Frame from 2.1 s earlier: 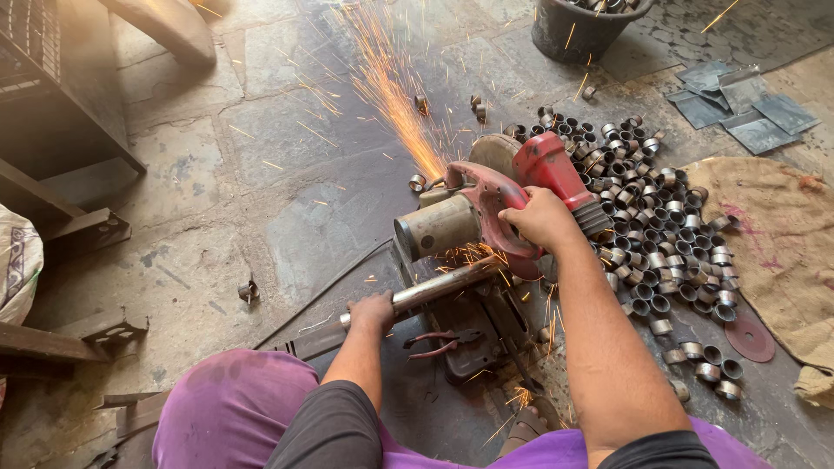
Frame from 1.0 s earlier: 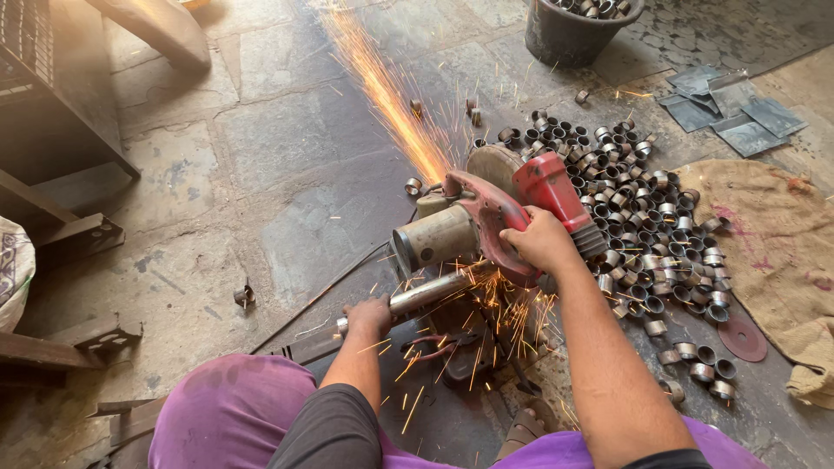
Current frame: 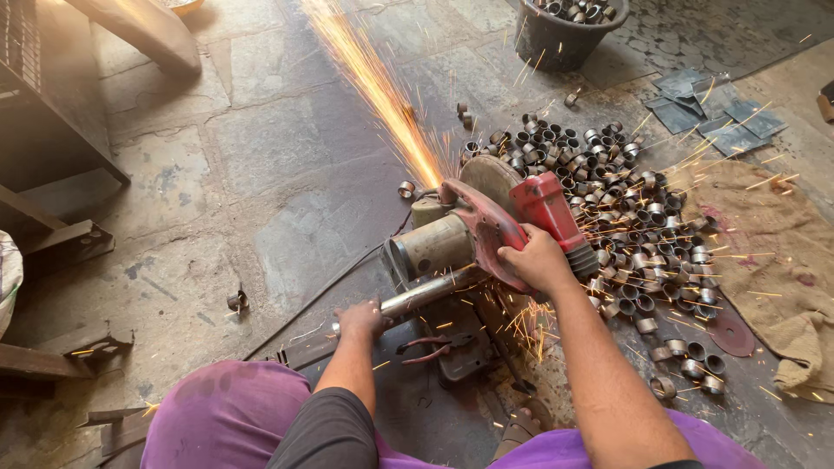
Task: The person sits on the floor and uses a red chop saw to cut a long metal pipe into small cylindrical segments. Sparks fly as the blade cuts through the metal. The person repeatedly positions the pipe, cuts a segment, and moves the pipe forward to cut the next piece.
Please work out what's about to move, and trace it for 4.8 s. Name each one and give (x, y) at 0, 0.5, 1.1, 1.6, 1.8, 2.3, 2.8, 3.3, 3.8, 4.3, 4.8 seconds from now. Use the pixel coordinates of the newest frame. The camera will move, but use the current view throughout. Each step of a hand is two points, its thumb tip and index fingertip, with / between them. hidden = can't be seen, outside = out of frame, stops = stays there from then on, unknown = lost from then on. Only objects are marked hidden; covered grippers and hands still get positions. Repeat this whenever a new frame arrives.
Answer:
long metal pipe: (409, 301) (410, 301) (412, 302) (414, 302) (414, 301) (424, 308) (424, 308) (433, 301) (416, 298) (418, 299) (431, 304)
red chop saw: (486, 231) (489, 236) (490, 239) (493, 240) (493, 238) (498, 239) (494, 212) (497, 208) (473, 196) (471, 205) (488, 215)
left hand: (393, 323)/(376, 304) (395, 326)/(377, 299) (395, 328)/(379, 300) (397, 331)/(383, 301) (397, 330)/(384, 303) (384, 342)/(383, 312) (383, 342)/(373, 319) (398, 336)/(386, 298) (373, 328)/(362, 298) (392, 342)/(384, 316) (392, 331)/(394, 313)
right hand: (501, 252)/(510, 235) (504, 259)/(516, 240) (509, 267)/(520, 249) (512, 271)/(521, 252) (514, 273)/(523, 253) (513, 257)/(517, 242) (497, 209)/(501, 204) (495, 207)/(497, 198) (464, 184)/(476, 183) (469, 200)/(474, 193) (493, 221)/(494, 209)

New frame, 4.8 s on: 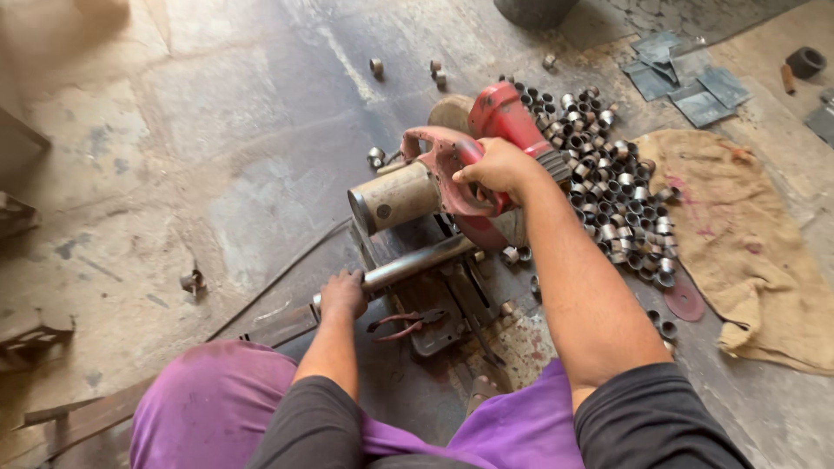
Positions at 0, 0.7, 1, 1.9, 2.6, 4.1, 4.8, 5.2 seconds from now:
red chop saw: (453, 176) (454, 188) (453, 189) (460, 193) (460, 201) (459, 206) (460, 209) (461, 214)
left hand: (358, 297)/(360, 279) (369, 298)/(363, 282) (369, 296)/(365, 277) (363, 298)/(369, 279) (368, 298)/(361, 288) (369, 294)/(366, 279) stops
right hand: (459, 182)/(460, 170) (469, 196)/(474, 184) (466, 199)/(472, 187) (474, 204)/(481, 190) (471, 215)/(478, 193) (477, 228)/(488, 202) (479, 238)/(492, 211) (480, 245)/(495, 216)

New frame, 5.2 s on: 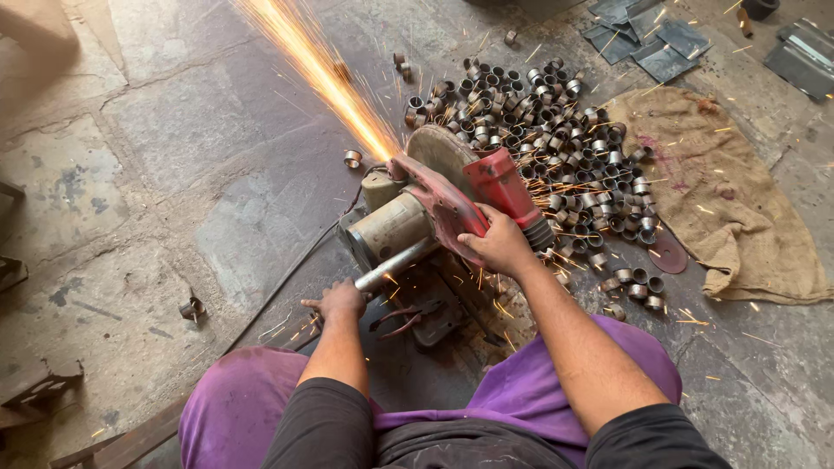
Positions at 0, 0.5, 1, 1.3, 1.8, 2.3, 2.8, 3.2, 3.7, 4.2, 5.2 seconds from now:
long metal pipe: (379, 275) (379, 276) (378, 279) (372, 281) (392, 270) (390, 263) (395, 260) stops
red chop saw: (438, 211) (439, 214) (440, 216) (442, 224) (433, 178) (424, 172) (428, 174) (432, 175) (433, 176) (434, 179) (438, 188)
left hand: (364, 295)/(351, 283) (361, 298)/(349, 284) (374, 304)/(349, 285) (366, 307)/(346, 286) (362, 302)/(356, 283) (361, 301)/(351, 272) (368, 291)/(355, 278) (368, 289)/(355, 277) (362, 288)/(357, 273) (355, 281)/(359, 269) (362, 287)/(363, 267)
right hand: (461, 240)/(472, 207) (463, 246)/(473, 213) (465, 250)/(475, 217) (465, 242)/(477, 206) (439, 189)/(440, 176) (430, 174)/(430, 162) (435, 180)/(436, 169) (439, 183)/(442, 169) (438, 184)/(444, 170) (441, 187)/(448, 172) (449, 200)/(455, 181)

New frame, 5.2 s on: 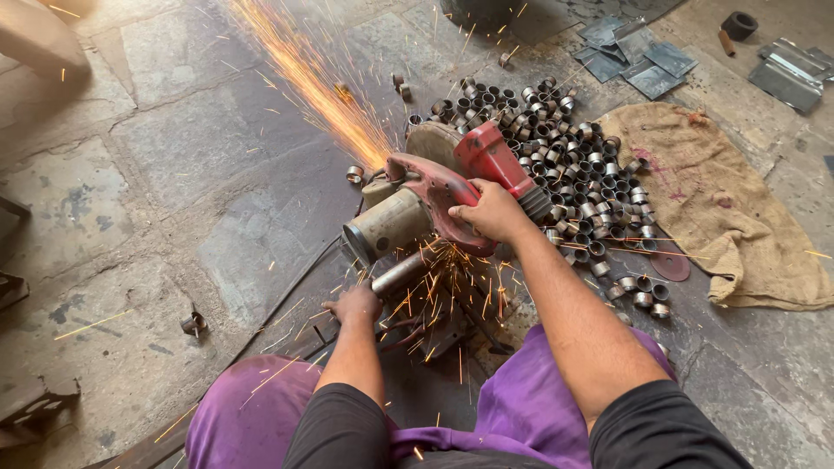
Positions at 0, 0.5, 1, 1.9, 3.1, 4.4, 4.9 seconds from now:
red chop saw: (440, 203) (442, 209) (442, 213) (445, 220) (443, 215) (425, 181) (424, 187)
right hand: (451, 214)/(457, 197) (456, 224)/(463, 201) (459, 232)/(468, 205) (463, 245)/(474, 216) (456, 232)/(462, 202) (426, 184)/(431, 174) (431, 192)/(437, 181)

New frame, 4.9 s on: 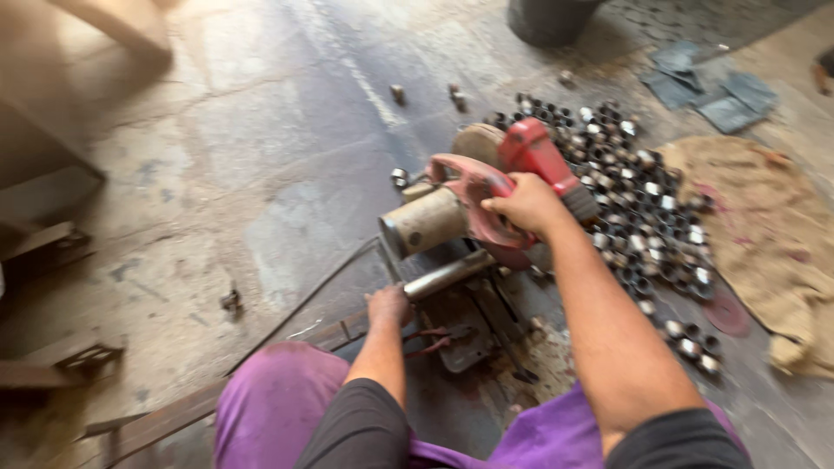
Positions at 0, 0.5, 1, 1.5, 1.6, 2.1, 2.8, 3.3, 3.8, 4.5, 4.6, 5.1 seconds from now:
red chop saw: (477, 203) (481, 205) (484, 208) (483, 208) (483, 209) (482, 210) (483, 215) (482, 217) (485, 223) (487, 224) stops
right hand: (484, 209)/(491, 199) (488, 211)/(498, 203) (491, 214)/(500, 206) (492, 217)/(501, 208) (492, 218)/(501, 209) (494, 222)/(503, 214) (495, 229)/(504, 216) (498, 235)/(509, 217) (502, 245)/(515, 224) (504, 253)/(518, 229) (504, 254)/(517, 230) (507, 260)/(522, 235)

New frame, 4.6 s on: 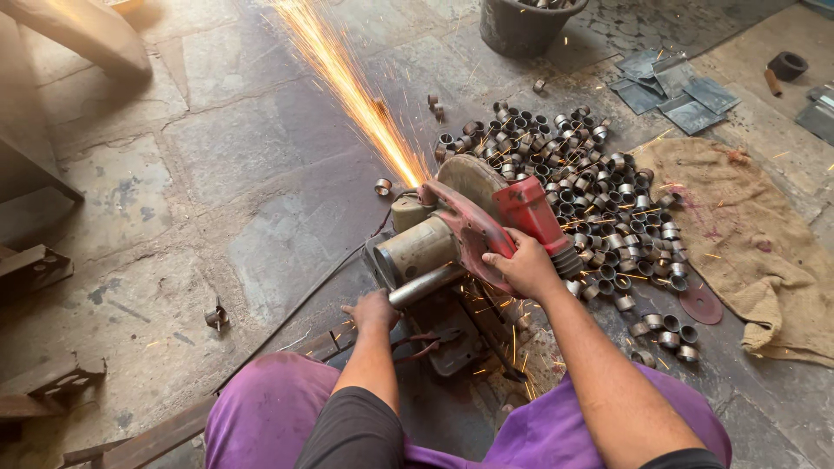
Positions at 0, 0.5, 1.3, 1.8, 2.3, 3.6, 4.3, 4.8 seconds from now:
red chop saw: (468, 231) (467, 234) (471, 236) (467, 217) (451, 190) (458, 208) stops
left hand: (398, 316)/(388, 295) (399, 318)/(385, 299) (396, 319)/(390, 301) (381, 318)/(386, 295) (383, 303)/(387, 290) (387, 305)/(392, 291) stops
right hand: (485, 258)/(497, 233) (488, 264)/(501, 237) (493, 269)/(505, 243) (478, 230)/(483, 213) (455, 186)/(459, 179) (466, 212)/(475, 204) (470, 216)/(480, 208) (469, 221)/(479, 209)

